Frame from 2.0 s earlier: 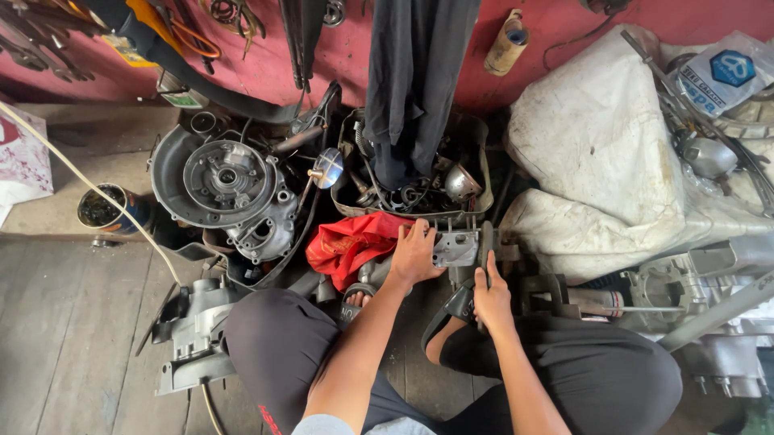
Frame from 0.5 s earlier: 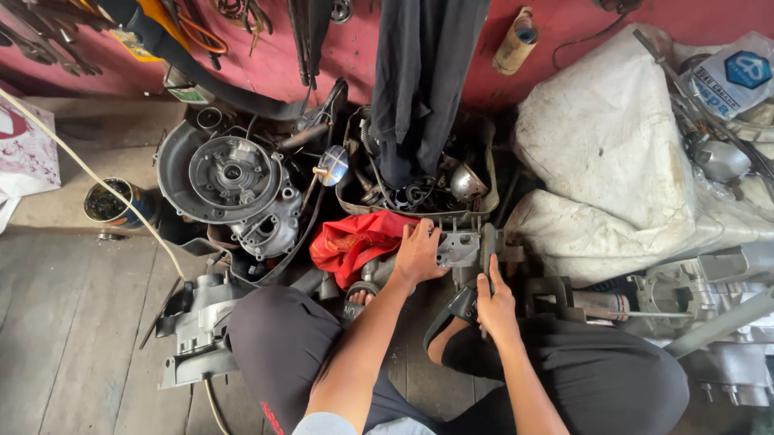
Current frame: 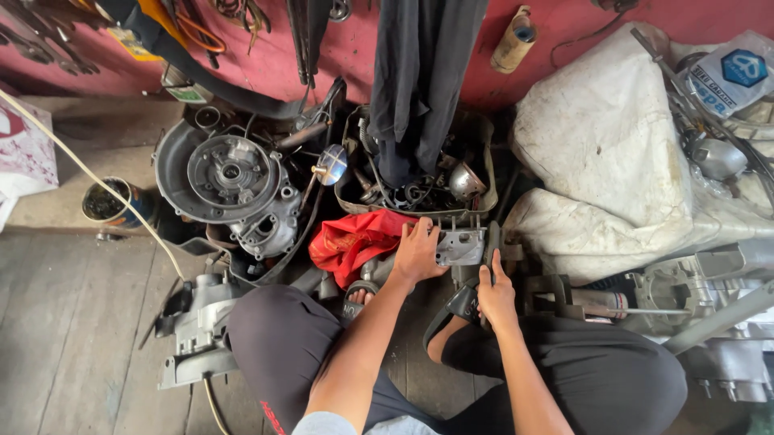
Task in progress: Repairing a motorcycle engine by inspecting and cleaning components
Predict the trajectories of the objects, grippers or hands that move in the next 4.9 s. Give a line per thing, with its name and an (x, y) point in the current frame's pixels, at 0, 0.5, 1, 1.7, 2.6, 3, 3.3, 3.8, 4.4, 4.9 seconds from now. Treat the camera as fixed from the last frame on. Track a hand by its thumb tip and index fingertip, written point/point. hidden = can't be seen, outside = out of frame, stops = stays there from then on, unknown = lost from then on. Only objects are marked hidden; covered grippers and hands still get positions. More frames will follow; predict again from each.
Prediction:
long flat metal file: (490, 260) (484, 263) (484, 263) (483, 271) (464, 249) (463, 260) (467, 284) (482, 276) (484, 275) (485, 266)
right hand: (485, 270)/(496, 254) (480, 278)/(489, 261) (480, 279)/(489, 263) (477, 285)/(486, 268) (453, 273)/(464, 245) (451, 292)/(463, 261) (458, 314)/(468, 284) (475, 287)/(487, 274) (477, 289)/(490, 272) (480, 279)/(493, 264)

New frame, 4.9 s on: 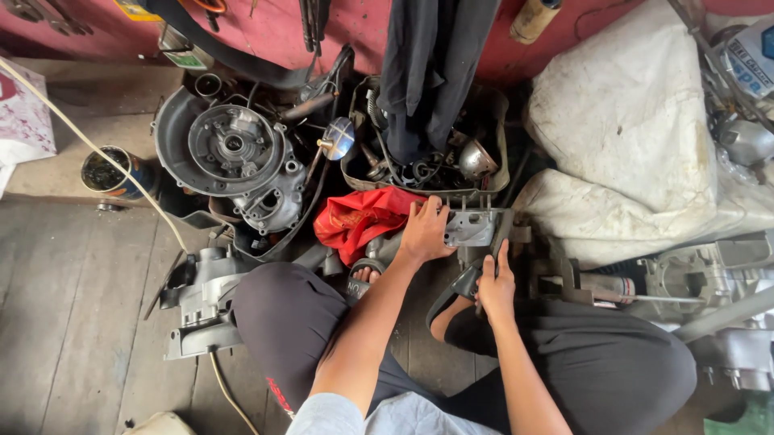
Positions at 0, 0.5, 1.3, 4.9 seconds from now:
right hand: (490, 261)/(504, 245) (482, 275)/(496, 257) (484, 275)/(498, 259) (488, 249)/(507, 232)

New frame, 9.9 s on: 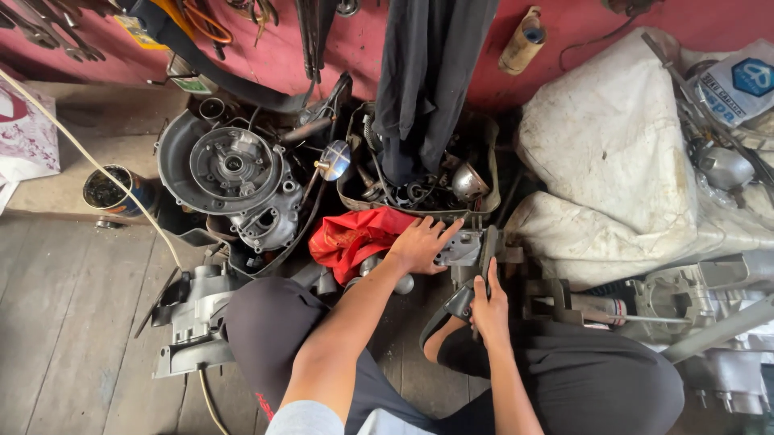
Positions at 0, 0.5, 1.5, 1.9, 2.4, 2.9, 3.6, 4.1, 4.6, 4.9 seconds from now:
right hand: (482, 277)/(494, 262) (481, 276)/(494, 257) (483, 281)/(496, 264) (480, 281)/(493, 264) (478, 279)/(488, 261) (485, 274)/(494, 259) (481, 279)/(491, 263) (486, 274)/(495, 260) (486, 254)/(496, 240) (483, 272)/(492, 254)

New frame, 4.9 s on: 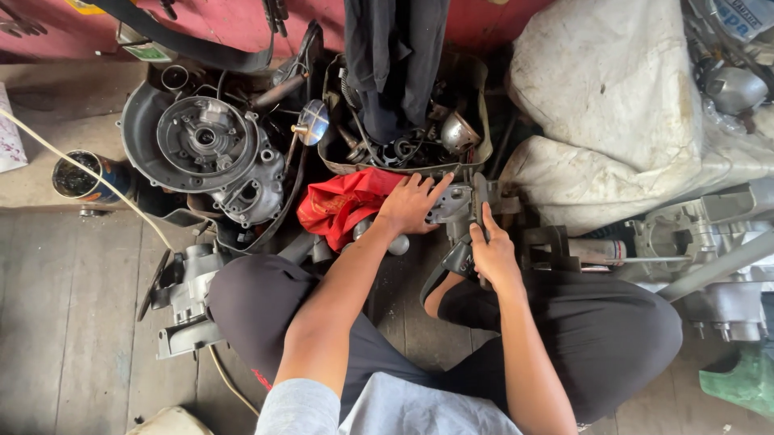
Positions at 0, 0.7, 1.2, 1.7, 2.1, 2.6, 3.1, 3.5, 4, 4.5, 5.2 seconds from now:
right hand: (476, 228)/(486, 208) (479, 237)/(488, 216) (477, 228)/(489, 211) (484, 223)/(494, 215) (484, 225)/(493, 219) (482, 230)/(488, 225) (482, 230)/(489, 226) (484, 229)/(494, 225) (485, 224)/(497, 219) stops

